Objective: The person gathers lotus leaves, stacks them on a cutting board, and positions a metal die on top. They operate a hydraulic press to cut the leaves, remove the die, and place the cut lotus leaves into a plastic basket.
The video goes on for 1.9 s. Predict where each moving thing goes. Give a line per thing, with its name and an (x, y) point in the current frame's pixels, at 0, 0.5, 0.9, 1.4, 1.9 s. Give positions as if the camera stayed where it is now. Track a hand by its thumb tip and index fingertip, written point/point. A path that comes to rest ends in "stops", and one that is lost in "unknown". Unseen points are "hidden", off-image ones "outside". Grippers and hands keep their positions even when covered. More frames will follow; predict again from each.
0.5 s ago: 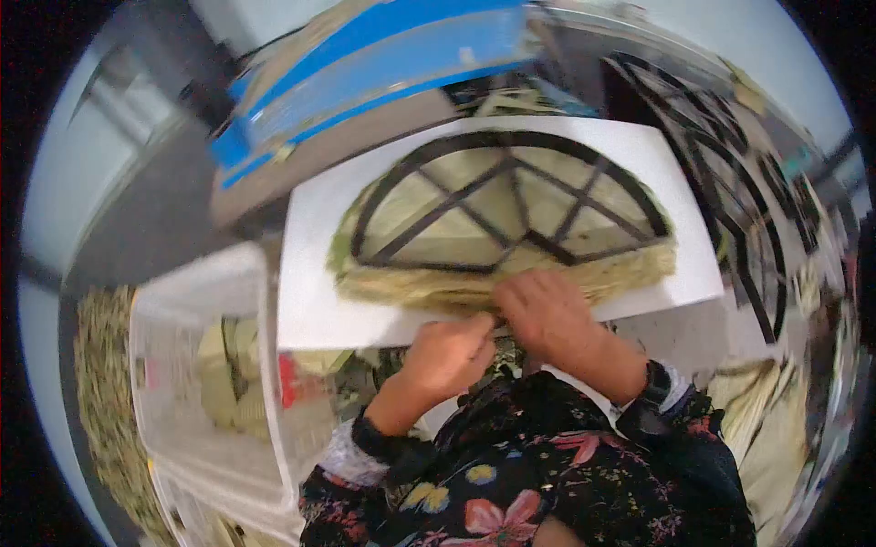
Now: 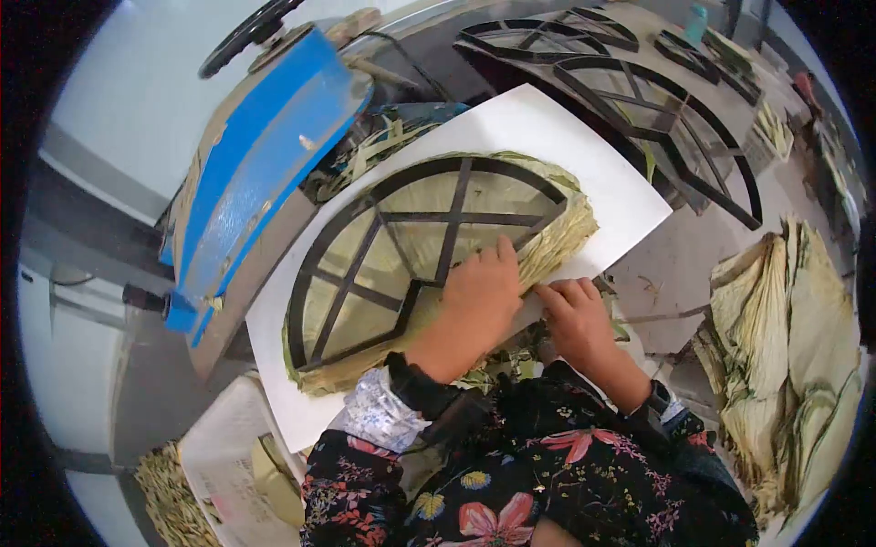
stack of dried lotus leaves: (431, 267) (447, 258) (452, 256) (445, 250) (433, 255)
left hand: (513, 295)/(501, 244) (518, 290)/(507, 239) (502, 278)/(497, 240) (495, 268)/(493, 236) (499, 275)/(492, 240)
right hand: (556, 310)/(545, 287) (557, 307)/(546, 281) (558, 302)/(550, 279) (559, 296)/(543, 276) (561, 290)/(550, 275)

